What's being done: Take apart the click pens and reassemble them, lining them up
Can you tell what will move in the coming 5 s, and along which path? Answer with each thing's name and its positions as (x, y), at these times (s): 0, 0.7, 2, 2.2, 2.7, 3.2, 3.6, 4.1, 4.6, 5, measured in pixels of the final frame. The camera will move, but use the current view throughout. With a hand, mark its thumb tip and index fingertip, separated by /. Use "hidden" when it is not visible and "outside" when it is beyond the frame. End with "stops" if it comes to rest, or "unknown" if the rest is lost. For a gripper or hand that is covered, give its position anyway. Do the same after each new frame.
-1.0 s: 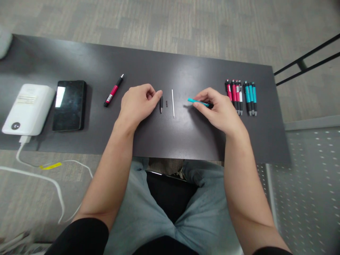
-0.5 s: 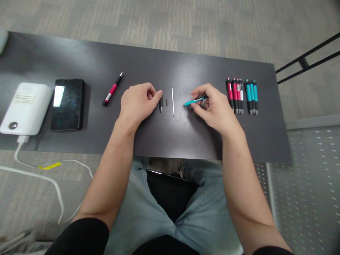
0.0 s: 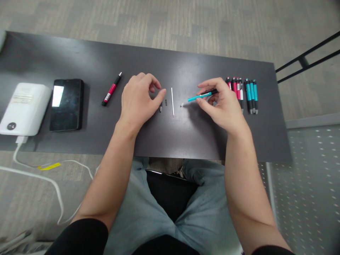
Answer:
teal pen barrel: (202, 96) (197, 106) (193, 103) stops
white ink refill: (172, 102) (172, 102) (172, 101) (172, 101) (172, 101) (172, 101) (172, 101) (174, 103) (173, 115) (179, 118)
small pen spring: (166, 102) (166, 102) (166, 102) (166, 102) (166, 102) (166, 102) (159, 82) (159, 77) (159, 80) (162, 82)
left hand: (162, 93)/(160, 92) (168, 92)/(171, 91) (156, 84)/(154, 87) (154, 85)/(153, 87) (157, 95)/(158, 92) (165, 105)/(164, 100) (166, 88)/(156, 82) (165, 86)/(155, 75) (163, 84)/(156, 83) (161, 87)/(162, 84)
right hand: (193, 100)/(196, 88) (192, 107)/(193, 99) (202, 102)/(196, 98) (205, 94)/(204, 89) (199, 98)/(199, 92) (200, 91)/(200, 91) (174, 107)/(173, 106) (175, 112)/(176, 112) (184, 118)/(183, 120) (187, 129)/(187, 131)

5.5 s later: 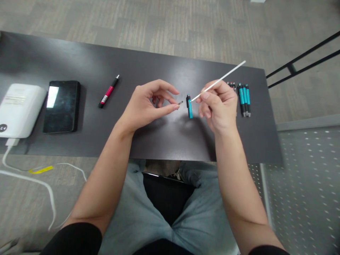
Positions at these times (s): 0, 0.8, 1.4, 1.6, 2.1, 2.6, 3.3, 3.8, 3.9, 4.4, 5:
black pen grip with tip: (157, 106) (157, 106) (157, 106) (157, 106) (159, 103) (165, 95) (166, 97) (168, 100) (169, 101) (175, 102) (176, 104)
white ink refill: (218, 81) (201, 95) (192, 94) (184, 100) (196, 89) (193, 97) (193, 99) (190, 101) (190, 101) (192, 98) (188, 97)
small pen spring: (180, 103) (179, 102) (175, 97) (172, 96) (187, 81) (179, 95) (179, 97) hidden hidden hidden hidden
left hand: (183, 110)/(175, 97) (182, 108)/(172, 98) (177, 100)/(169, 95) (178, 98)/(168, 91) (160, 109)/(152, 103) (162, 100)/(163, 96) (167, 101)/(164, 100) (167, 104)/(166, 102) (168, 104)/(167, 102) (179, 108)/(171, 104) (178, 110)/(176, 106)
right hand: (193, 90)/(204, 93) (177, 97)/(186, 100) (189, 86)/(190, 96) (180, 100)/(185, 103) (195, 93)/(195, 94) (193, 97)/(193, 99) (192, 100)/(192, 103) (188, 103)/(190, 104) (188, 103)/(188, 104) (181, 98)/(187, 101) (183, 91)/(184, 99)

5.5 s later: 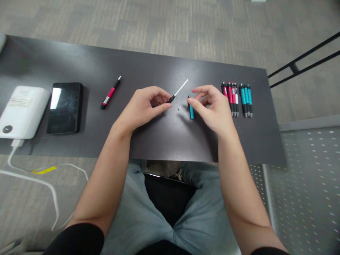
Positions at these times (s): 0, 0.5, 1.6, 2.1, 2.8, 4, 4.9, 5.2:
teal pen barrel: (191, 108) (193, 104) (200, 100) (204, 90) (193, 98) (211, 80) (203, 91) (204, 91)
black pen grip with tip: (171, 100) (161, 101) hidden (164, 102) hidden (162, 106) (165, 99) (165, 99)
white ink refill: (180, 89) (164, 89) hidden hidden hidden (170, 99) (179, 97) (179, 97)
small white pen clicker piece: (178, 108) (178, 108) hidden (189, 93) (178, 96) hidden hidden hidden
left hand: (172, 107)/(170, 103) (159, 109)/(163, 94) (176, 108)/(179, 108) (185, 97)/(184, 96) (181, 98)/(176, 94) (159, 110)/(157, 110) (165, 101)/(164, 101) (164, 101)/(164, 101)
right hand: (184, 100)/(191, 94) (193, 109)/(191, 96) (195, 90)/(200, 83) (201, 84)/(205, 87) (191, 95)/(199, 96) (208, 81)/(209, 82) (202, 92)/(206, 81) (204, 90)/(207, 81)

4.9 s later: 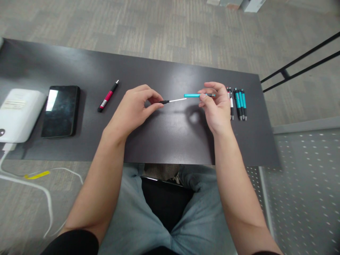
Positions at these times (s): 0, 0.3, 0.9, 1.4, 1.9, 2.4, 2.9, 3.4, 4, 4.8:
teal pen barrel: (199, 95) (200, 95) (199, 98) (189, 101) (188, 101) (188, 102) (187, 104) (187, 107) (187, 110) (188, 111)
black pen grip with tip: (163, 102) (162, 103) (162, 103) (167, 104) (168, 104) (168, 104) (169, 106) (170, 107) (171, 110) (172, 111)
left hand: (162, 105)/(162, 104) (161, 104)/(162, 104) (161, 106)/(162, 105) (163, 108)/(165, 106) (165, 107)/(166, 107) (166, 108)/(167, 107) (167, 108)/(168, 108) (171, 109)/(168, 109) (171, 113)/(169, 112) (173, 114)/(170, 112)
right hand: (198, 96)/(202, 86) (200, 94)/(202, 86) (198, 95)/(201, 87) (187, 101)/(189, 98) (182, 105)/(185, 100) (183, 105)/(186, 101) (182, 105)/(183, 103) (177, 111)/(178, 109) (179, 110)/(181, 112) (178, 110)/(181, 115)

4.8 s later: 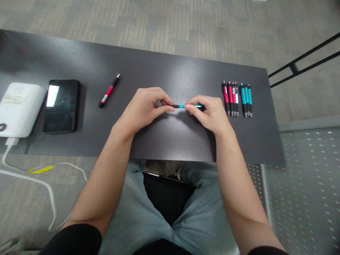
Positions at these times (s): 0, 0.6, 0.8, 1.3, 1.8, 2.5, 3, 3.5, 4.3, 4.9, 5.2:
teal pen barrel: (192, 106) (196, 105) (197, 103) (196, 105) (194, 106) (196, 103) (196, 103) (195, 104) (195, 104) (206, 88) (212, 91)
black pen grip with tip: (174, 106) (175, 101) (176, 102) (175, 103) (174, 102) (176, 101) (176, 100) (175, 100) (177, 102) (181, 101) (189, 113)
left hand: (176, 110)/(173, 108) (176, 103)/(171, 103) (177, 104)/(170, 107) (175, 104)/(172, 105) (172, 104)/(173, 104) (173, 101)/(168, 103) (175, 101)/(169, 102) (176, 103)/(170, 101) (177, 102)/(169, 103) (180, 109)/(174, 108) (180, 95)/(174, 101)
right hand: (181, 106)/(184, 111) (182, 104)/(186, 110) (183, 105)/(186, 106) (183, 105)/(184, 109) (181, 104)/(183, 111) (183, 106)/(185, 106) (183, 106)/(185, 106) (182, 106)/(184, 106) (182, 105)/(183, 107) (207, 86)/(206, 78) (211, 87)/(215, 77)

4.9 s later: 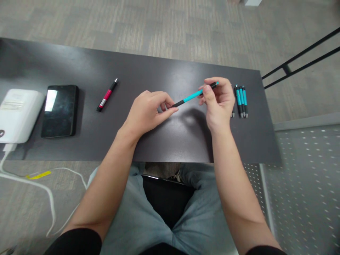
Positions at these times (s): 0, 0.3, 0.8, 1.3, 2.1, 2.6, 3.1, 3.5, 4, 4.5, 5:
teal pen barrel: (200, 92) (204, 95) (207, 94) (204, 96) (221, 76) (221, 96) (221, 95) (220, 89) (220, 89) (220, 89) hidden
black pen grip with tip: (177, 104) (186, 115) (190, 115) (187, 115) (200, 104) (215, 111) (216, 112) (217, 111) (218, 111) (218, 111) hidden
red and black click pen: (107, 95) (107, 95) (107, 95) (107, 95) (107, 95) (107, 95) (107, 95) (110, 92) (114, 89) (164, 83) (217, 98)
left hand: (177, 112)/(171, 110) (176, 99)/(171, 104) (174, 93)/(165, 102) (181, 99)/(170, 104) (189, 117)/(182, 97) (183, 117)/(182, 109) (180, 115)/(179, 111) (133, 90)/(130, 83) (118, 90)/(119, 88) (165, 76)/(152, 74) (181, 105)/(175, 96)
right hand: (202, 89)/(201, 81) (206, 90)/(210, 80) (208, 87)/(203, 75) (204, 83)/(200, 77) (193, 97)/(201, 98) (213, 104)/(216, 97) (214, 103)/(218, 97) (192, 99)/(195, 99) (164, 106)/(171, 105) (177, 95)/(177, 91) (232, 77)/(207, 79)

